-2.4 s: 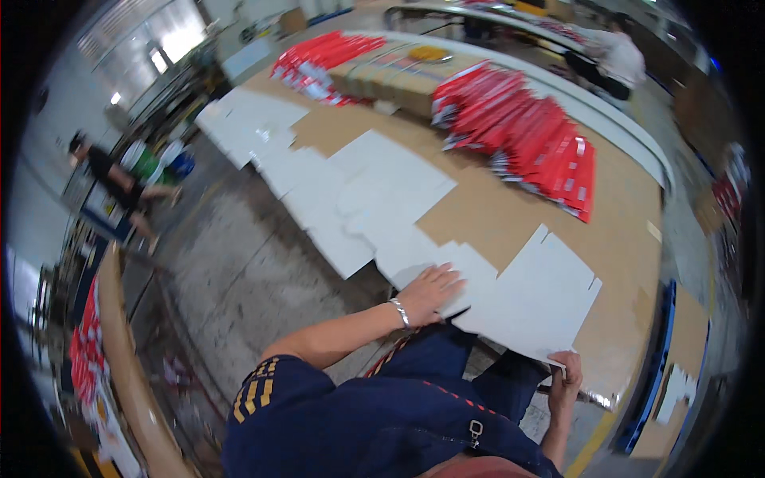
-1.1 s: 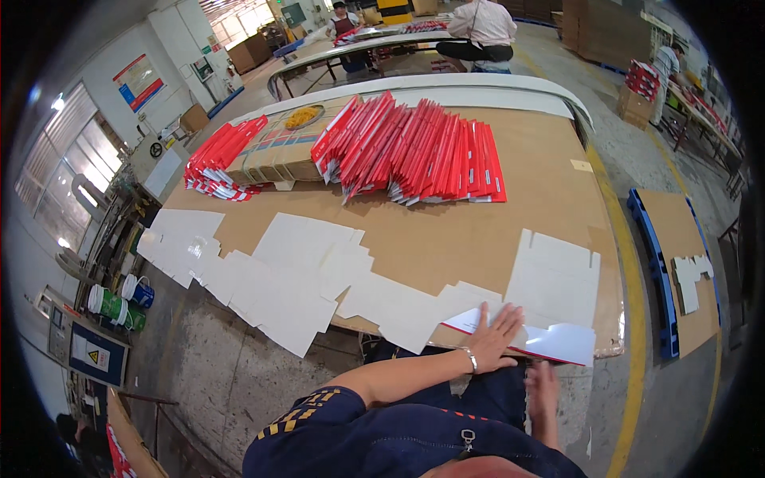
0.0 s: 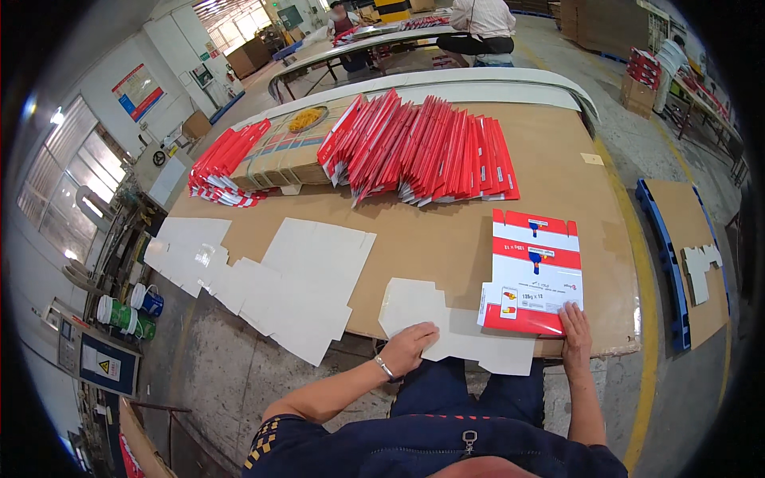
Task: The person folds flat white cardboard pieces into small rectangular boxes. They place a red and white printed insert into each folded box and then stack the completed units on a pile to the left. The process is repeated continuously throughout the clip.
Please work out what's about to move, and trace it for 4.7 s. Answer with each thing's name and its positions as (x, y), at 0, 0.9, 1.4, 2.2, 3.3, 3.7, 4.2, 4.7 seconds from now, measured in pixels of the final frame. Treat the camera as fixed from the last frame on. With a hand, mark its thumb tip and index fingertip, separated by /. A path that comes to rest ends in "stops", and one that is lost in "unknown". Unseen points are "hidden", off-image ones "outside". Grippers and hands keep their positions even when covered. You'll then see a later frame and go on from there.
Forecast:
red and white printed carton blank: (520, 293) (519, 302) (521, 303) (533, 298) (535, 301) (560, 279) (504, 173) hidden
red and white printed carton blank: (296, 281) (296, 281) (296, 281) (296, 281) (296, 281) (296, 281) (299, 280) (333, 285)
left hand: (420, 350)/(437, 335) (435, 375)/(440, 317) (410, 312)/(356, 291) (469, 336)/(478, 304) (498, 293)/(487, 256) (458, 344)/(455, 309) (327, 360)/(306, 322) (357, 330)/(356, 323)
right hand: (569, 331)/(562, 310) (494, 362)/(497, 328) (493, 358)/(496, 326) (521, 347)/(501, 322) (507, 370)/(506, 349) (593, 345)/(597, 334) (510, 174)/(512, 170) (479, 299)/(475, 276)

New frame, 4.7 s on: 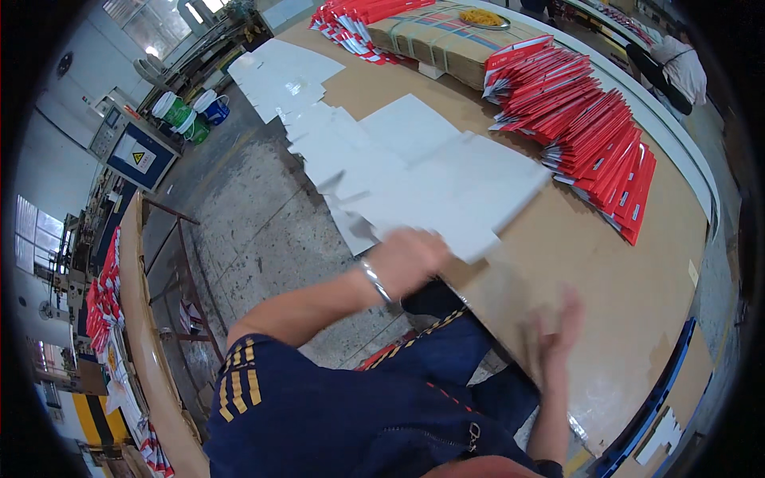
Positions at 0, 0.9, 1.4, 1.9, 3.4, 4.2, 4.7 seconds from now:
red and white printed carton blank: (430, 197) (548, 364) (568, 351) (578, 394) (565, 329) (575, 329) (571, 331)
left hand: (427, 262)/(431, 255) (488, 336)/(500, 326) (529, 361)/(555, 345) (507, 408)/(552, 378) (443, 269)/(459, 220) (500, 324)/(529, 300) (500, 321)/(526, 302)
right hand: (548, 315)/(563, 293) (551, 435)/(577, 426) (561, 423)/(576, 430) (562, 416)/(577, 407) (501, 367)/(525, 340) (534, 367)/(535, 335) (522, 372)/(525, 343)

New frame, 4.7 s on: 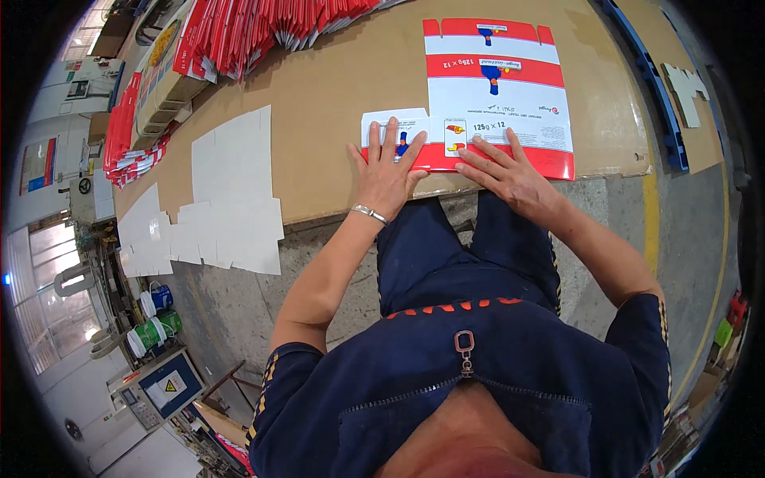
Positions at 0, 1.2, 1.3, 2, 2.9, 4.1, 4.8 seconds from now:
red and white printed carton blank: (484, 108) (526, 105) (526, 98) outside hidden hidden hidden
red and white printed carton blank: (225, 197) (225, 197) (225, 197) (229, 201) (415, 143) (487, 121) (463, 107)
left hand: (425, 173)/(422, 135) (494, 214)/(491, 160) (486, 217)/(484, 162) (288, 262)/(262, 244) (352, 225)/(349, 194) (500, 189)/(497, 137) (502, 224)/(499, 164)
right hand: (493, 184)/(459, 164) (551, 207)/(554, 191) (565, 198)/(569, 182) outside (524, 179)/(511, 178) (543, 195)/(545, 185) (541, 154)/(527, 127)

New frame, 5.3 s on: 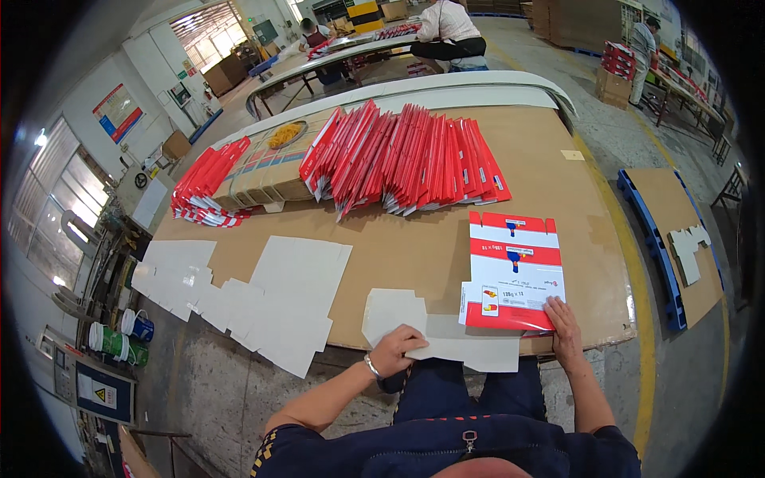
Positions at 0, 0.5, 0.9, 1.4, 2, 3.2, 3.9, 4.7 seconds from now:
red and white printed carton blank: (502, 290) (494, 296) (495, 304) (506, 302) (519, 302) (514, 294) (520, 292) (519, 290)
left hand: (412, 355)/(427, 343) (452, 329)/(444, 296) (379, 358)/(388, 323) (391, 306)/(382, 301) (449, 335)/(456, 303) (472, 288)/(457, 253) (466, 289)/(460, 264) (466, 288)/(461, 266)
right hand: (555, 323)/(546, 305) (522, 341)/(521, 309) (476, 364)/(475, 325) (475, 363)/(477, 324) (501, 340)/(479, 321) (500, 391)/(492, 375) (529, 364)/(529, 350) (525, 332)/(527, 324)

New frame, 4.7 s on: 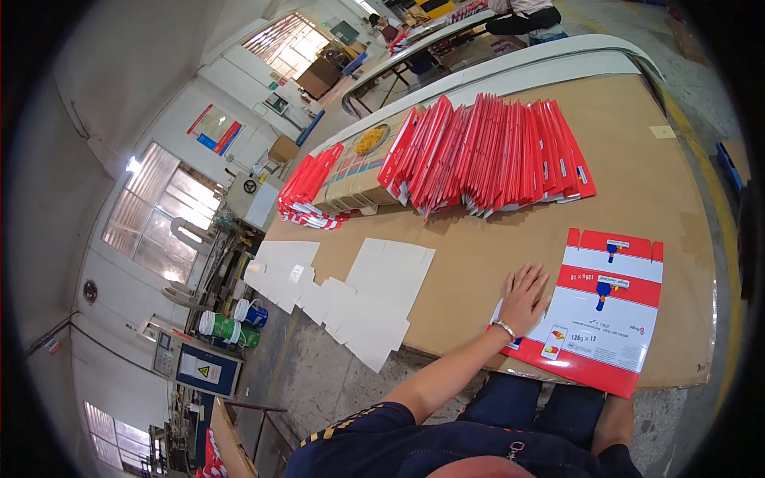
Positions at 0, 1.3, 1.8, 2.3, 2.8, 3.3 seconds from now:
red and white printed carton blank: (592, 313) (595, 319) (596, 291) (640, 261) (587, 153) (588, 155)
left hand: (546, 300)/(543, 273) (543, 347)/(552, 318) (578, 361)/(584, 326) (479, 336)/(482, 321) stops
right hand: (613, 347)/(617, 337) (612, 413)/(612, 409) (584, 388)/(593, 369) (702, 311)/(709, 287) (604, 166)/(607, 153) (598, 168)/(598, 168)

